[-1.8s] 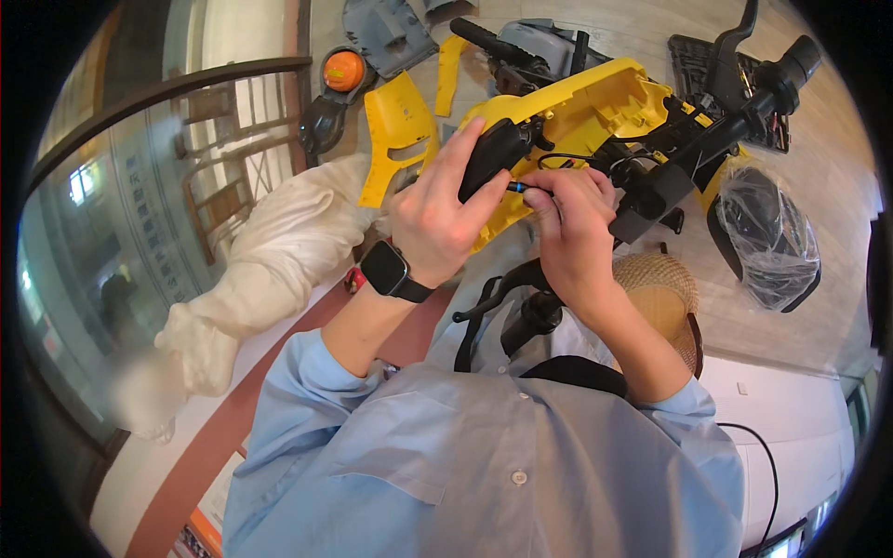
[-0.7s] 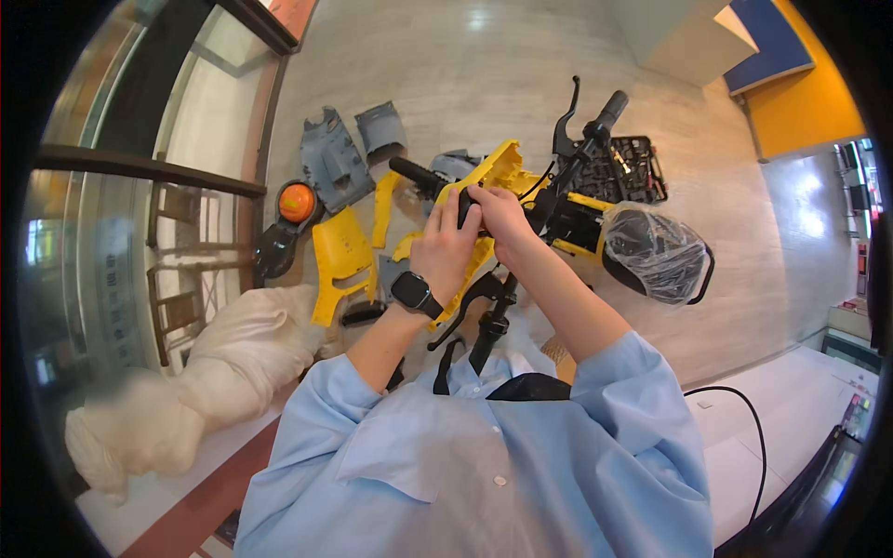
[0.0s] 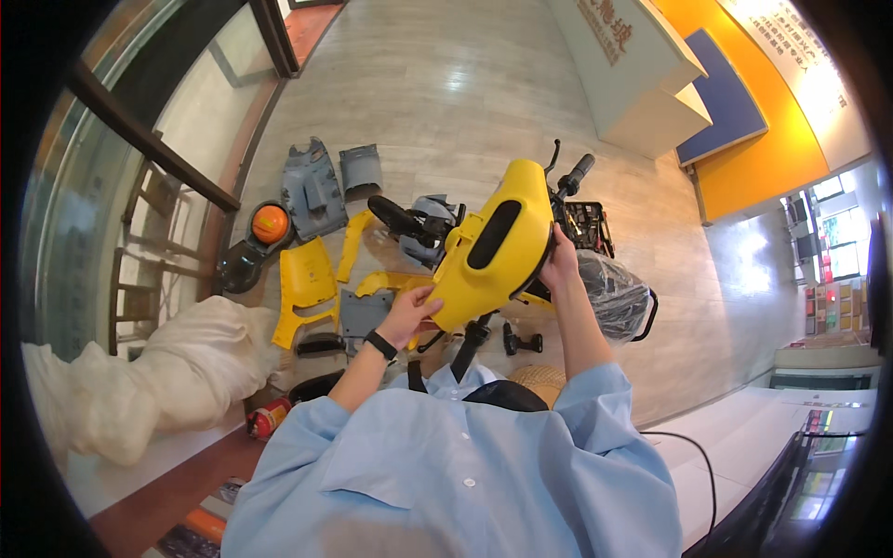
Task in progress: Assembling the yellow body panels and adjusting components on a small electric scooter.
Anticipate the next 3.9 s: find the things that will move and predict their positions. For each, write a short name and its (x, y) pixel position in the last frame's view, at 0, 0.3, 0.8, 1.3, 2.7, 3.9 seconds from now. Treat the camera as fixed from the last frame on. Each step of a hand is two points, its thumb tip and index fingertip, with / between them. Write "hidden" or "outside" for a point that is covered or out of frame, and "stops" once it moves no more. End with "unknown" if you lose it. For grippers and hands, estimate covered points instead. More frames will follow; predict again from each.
yellow upper handlebar cover with black display: (495, 244) (521, 256) (515, 262) (517, 237) (490, 232) (557, 277)
yellow lower handlebar cover: (455, 240) (455, 240) (455, 240) (455, 240) hidden (483, 250)
left hand: (441, 301)/(443, 288) (467, 322)/(452, 293) (457, 303)/(450, 280) (414, 199)/(411, 197) (514, 181)/(504, 184) (465, 289)/(466, 277)
right hand: (556, 225)/(536, 217) (568, 242)/(552, 235) (577, 245)/(549, 239) (576, 262)/(558, 236) (534, 245)/(512, 244) (587, 276)/(558, 259)

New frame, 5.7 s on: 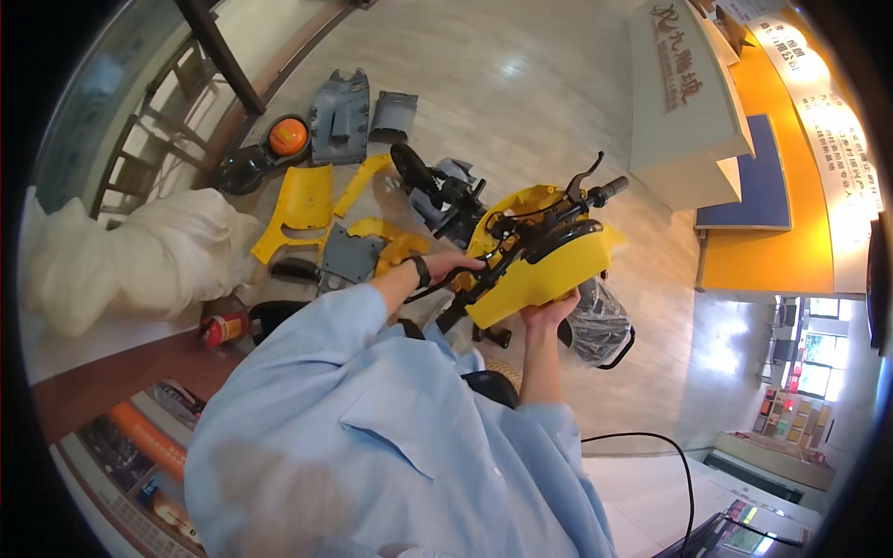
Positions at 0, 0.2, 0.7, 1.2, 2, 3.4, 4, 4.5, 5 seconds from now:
yellow upper handlebar cover with black display: (548, 272) (548, 272) (547, 267) (493, 252) (466, 251) (469, 255) (470, 254) (468, 260) (493, 260)
yellow lower handlebar cover: (513, 223) (517, 222) (518, 216) (557, 216) (531, 197) (511, 191) (515, 190) (515, 193) (501, 194)
left hand: (483, 261)/(494, 264) (488, 272)/(492, 259) (482, 274)/(493, 258) (464, 262)/(470, 263) (371, 268)/(370, 272) (411, 255)/(414, 260) (439, 239)/(445, 243) (419, 237)/(432, 241) (494, 291)/(476, 266)
right hand: (577, 283)/(559, 261) (579, 282)/(559, 261) (576, 282)/(560, 261) (530, 269)/(510, 256) (547, 232)/(537, 245) (572, 197)/(552, 191) (550, 199)/(549, 196) stops

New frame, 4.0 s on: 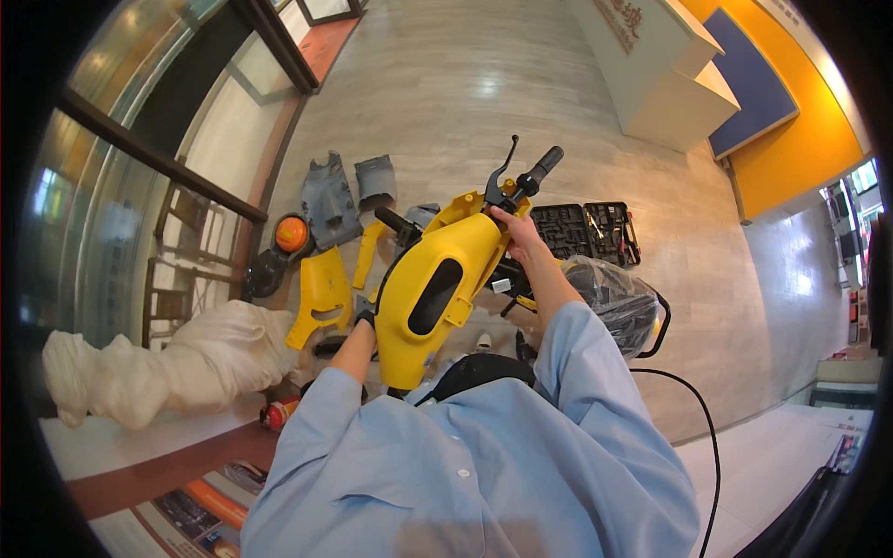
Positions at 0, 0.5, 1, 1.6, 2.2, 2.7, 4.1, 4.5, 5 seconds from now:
yellow upper handlebar cover with black display: (435, 293) (432, 300) (447, 293) (459, 331) (477, 332) (473, 331) (455, 262) (450, 255) (459, 254)
yellow lower handlebar cover: (458, 215) (451, 219) (449, 224) (478, 249) (474, 259) (474, 257) (510, 218) (511, 231) hidden
left hand: (406, 288)/(417, 290) (378, 295)/(395, 294) (430, 327)/(417, 308) (481, 366)/(450, 356) (497, 369)/(460, 365) (487, 369)/(453, 363) (435, 277)/(398, 255) (433, 263)/(417, 246) (440, 252)/(419, 238)
right hand: (494, 208)/(496, 205) (494, 209)/(498, 205) (498, 205)/(499, 200) (522, 202)/(510, 211) (518, 208)/(509, 215) (517, 206)/(509, 212) (496, 207)/(495, 200) (521, 195)/(493, 199) (509, 196)/(490, 200)

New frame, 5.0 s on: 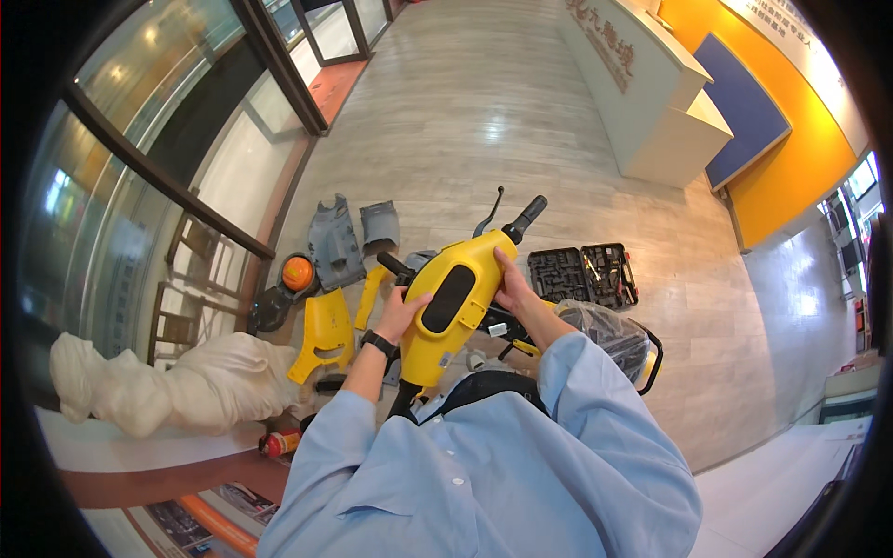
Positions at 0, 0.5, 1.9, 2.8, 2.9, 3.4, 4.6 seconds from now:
yellow upper handlebar cover with black display: (451, 301) (450, 301) (456, 300) (471, 293) (470, 293) (468, 303) (459, 315)
left hand: (431, 299)/(413, 285) (432, 310)/(411, 299) (438, 345)/(413, 321) (457, 355)/(420, 342) (458, 357)/(420, 343) (459, 364)/(423, 349) (445, 374)/(429, 360)
right hand: (498, 246)/(481, 250) (497, 246)/(485, 251) (516, 233)/(497, 239) (524, 221)/(504, 232) (523, 221)/(504, 234) (504, 231)/(503, 216) (449, 240)/(453, 226)

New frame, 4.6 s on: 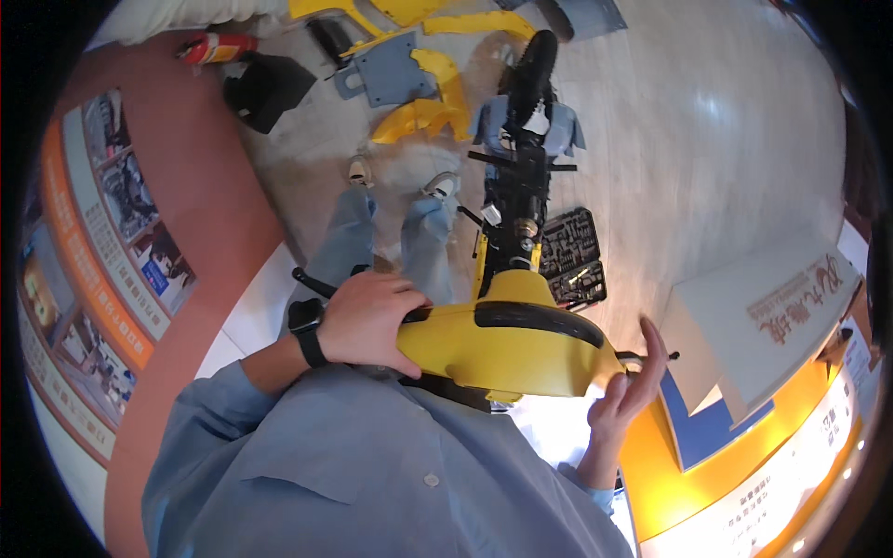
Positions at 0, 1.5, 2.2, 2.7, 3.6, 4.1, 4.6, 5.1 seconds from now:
yellow upper handlebar cover with black display: (505, 349) (530, 321) (519, 270) (519, 263) (523, 253) (525, 263) (518, 278) (512, 271)
left hand: (413, 367)/(423, 310) (448, 315)/(447, 257) (414, 275)/(427, 234) (408, 267)/(425, 228) (416, 281)/(444, 248) (417, 266)/(441, 227) (610, 329)/(635, 262) (608, 320)/(601, 263)
right hand: (620, 368)/(643, 326) (466, 333)/(470, 258) (625, 312)/(611, 288) (623, 306)/(607, 285) (614, 311)/(599, 259) (611, 325)/(576, 277) (606, 320)/(571, 274) (612, 328)/(588, 273)

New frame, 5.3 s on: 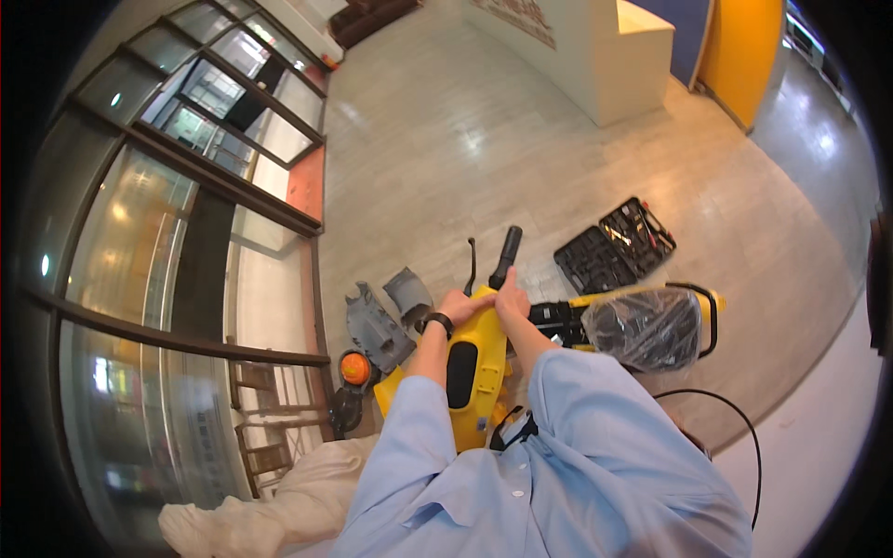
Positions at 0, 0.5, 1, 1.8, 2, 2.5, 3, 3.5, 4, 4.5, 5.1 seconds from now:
yellow upper handlebar cover with black display: (470, 372) (473, 366) (466, 369) (475, 361) (484, 356) (488, 350) (493, 340) (482, 347) (470, 379) stops
left hand: (496, 298)/(469, 311) (496, 293)/(471, 303) (493, 295)/(465, 304) (494, 290)/(468, 296) (466, 293)/(446, 292) (437, 375)/(456, 389) (442, 371)/(460, 384) (456, 374)/(470, 384) (459, 398)/(457, 405) (456, 411)/(459, 406) (454, 407)/(459, 410)
right hand: (510, 266)/(507, 296) (516, 286)/(499, 305) (510, 310)/(500, 329) (503, 396)/(488, 409) (512, 391)/(494, 401) (505, 375)/(485, 375) (508, 374)/(491, 375) (471, 426)/(480, 419) (449, 359)/(452, 355) (454, 360)/(459, 352) (474, 329)/(477, 328)

